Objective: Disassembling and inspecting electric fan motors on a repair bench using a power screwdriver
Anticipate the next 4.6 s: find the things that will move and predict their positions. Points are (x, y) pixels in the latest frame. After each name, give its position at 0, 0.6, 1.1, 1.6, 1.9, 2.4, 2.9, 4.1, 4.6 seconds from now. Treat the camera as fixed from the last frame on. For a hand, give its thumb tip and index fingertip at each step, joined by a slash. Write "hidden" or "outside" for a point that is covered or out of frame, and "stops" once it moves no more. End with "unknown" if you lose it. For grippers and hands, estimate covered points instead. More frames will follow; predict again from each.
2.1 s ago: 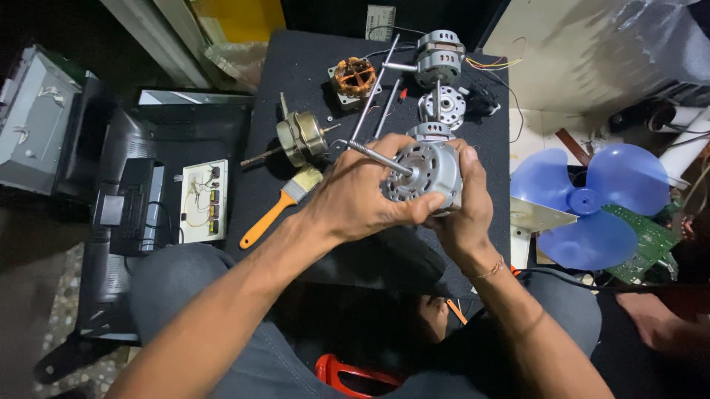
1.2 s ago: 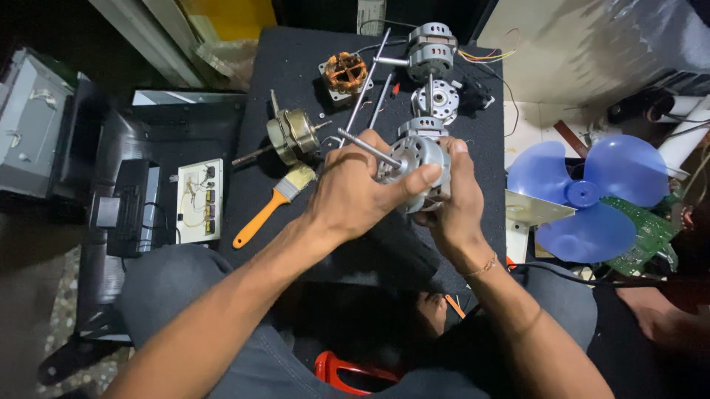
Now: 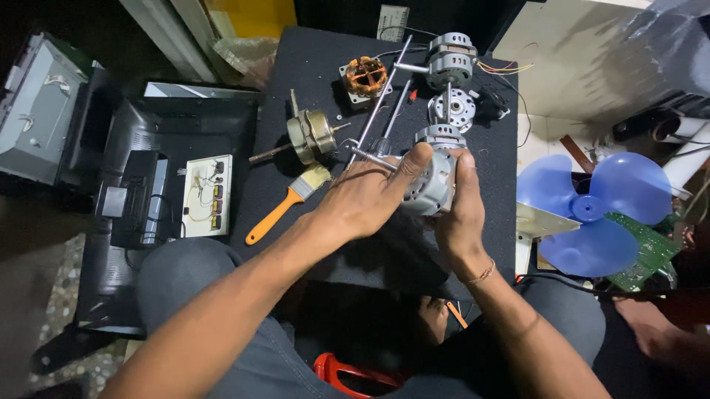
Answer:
silver fan motor with perforated end cap: (426, 181) (448, 174) (449, 175) (459, 166) (459, 170) (445, 169) (434, 140) (315, 78) (316, 80)
left hand: (431, 144)/(400, 198) (457, 184)/(405, 175) (461, 198)/(408, 170) (458, 184)/(420, 142) (470, 185)/(446, 161) (461, 178)/(424, 182) (436, 160)/(407, 146) (315, 109)/(293, 73) (308, 97)/(276, 81)
right hand: (466, 161)/(430, 165) (507, 154)/(455, 137) (505, 147)/(463, 147) (489, 152)/(459, 142) (492, 147)/(479, 165) (483, 128)/(454, 151) (486, 147)/(444, 122) (426, 166)/(464, 135) (416, 172)/(462, 132)

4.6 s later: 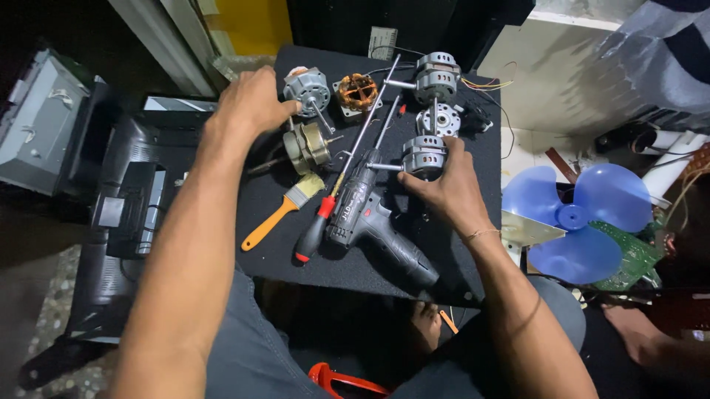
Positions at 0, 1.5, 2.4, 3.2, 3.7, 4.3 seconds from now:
silver fan motor with side mounting rod: (425, 157) (445, 147) (497, 129) (497, 131) (499, 131) (532, 133)
left hand: (300, 107)/(270, 93) (384, 179)/(394, 156) (382, 156)/(396, 162) (372, 141)/(366, 134) (391, 154)/(385, 148) (396, 174)/(401, 189)
right hand: (402, 178)/(444, 140) (484, 141)/(449, 121) (534, 136)/(504, 112) (528, 138)/(516, 119) (529, 135)/(512, 114) (557, 135)/(554, 121)

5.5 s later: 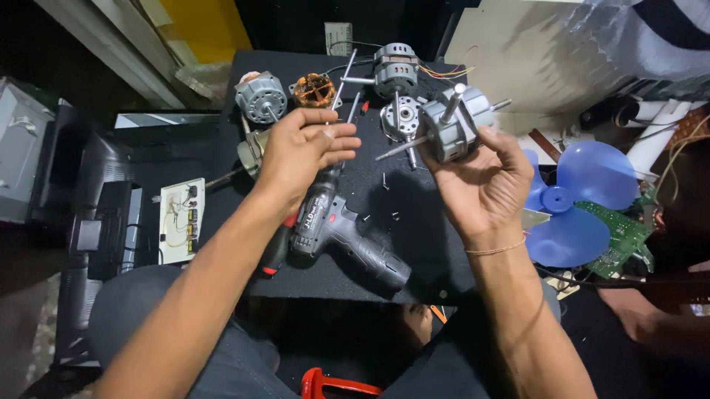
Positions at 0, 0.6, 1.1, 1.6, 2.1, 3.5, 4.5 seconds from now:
silver fan motor with side mounting rod: (456, 122) (433, 135) (454, 144) (461, 153) (458, 168) (409, 141) (384, 143)
left hand: (332, 131)/(336, 116) (336, 146)/(349, 130) (353, 158)/(365, 147) (360, 166)/(373, 155) (362, 170)/(374, 159) (367, 172)/(379, 166) (384, 163)/(365, 178)
right hand: (481, 130)/(467, 103) (467, 143)/(429, 120) (468, 140)/(414, 125) (460, 146)/(425, 132) (448, 142)/(424, 139) (441, 139)/(424, 123) (382, 136)/(386, 111)

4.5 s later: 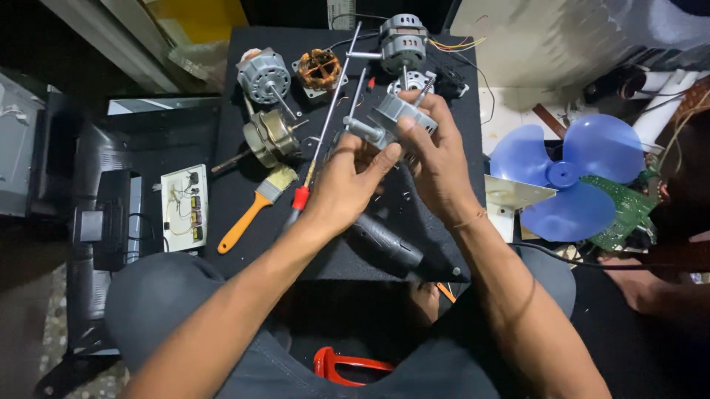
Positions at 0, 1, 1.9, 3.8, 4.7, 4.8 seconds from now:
silver fan motor with side mounting rod: (398, 125) (373, 124) (396, 123) (347, 179) (373, 168) (373, 168)
left hand: (399, 146)/(376, 162) (391, 225)/(373, 211) (363, 150)/(354, 135) (542, 374)/(536, 376) (350, 203)/(349, 155) (350, 198)/(347, 156)
right hand: (398, 119)/(399, 91) (352, 145)/(367, 102) (356, 148)/(401, 99) (329, 189)/(345, 164) (360, 198)/(371, 148) (363, 196)/(371, 147)

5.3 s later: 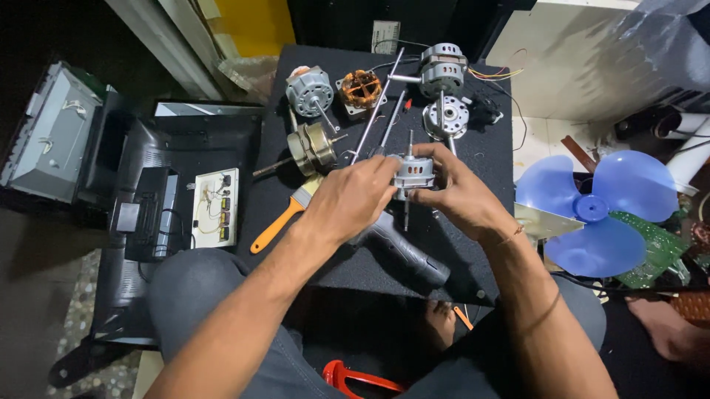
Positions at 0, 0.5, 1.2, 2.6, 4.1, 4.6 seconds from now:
silver fan motor with side mounting rod: (412, 176) (409, 175) (416, 178) (409, 156) (406, 168) (402, 171)
left hand: (391, 191)/(394, 171) (393, 166)/(382, 171) (391, 142)/(396, 134) (427, 158)/(408, 126) (412, 158)/(403, 140) (413, 156)/(402, 149)
right hand: (409, 196)/(409, 154) (413, 194)/(408, 150) (395, 194)/(422, 163) (408, 183)/(430, 123) (421, 183)/(428, 132) (439, 173)/(428, 137)

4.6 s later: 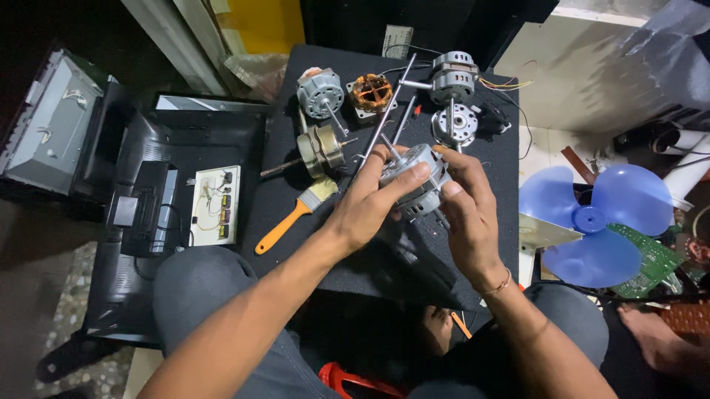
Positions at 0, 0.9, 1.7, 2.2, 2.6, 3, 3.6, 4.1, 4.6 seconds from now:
left hand: (430, 168)/(415, 159) (410, 151)/(419, 150) (401, 158)/(416, 153) (402, 155)/(417, 153) stops
right hand: (454, 186)/(442, 148) (424, 206)/(434, 145) (420, 210)/(437, 147) (423, 209)/(439, 147) (429, 205)/(441, 147) stops

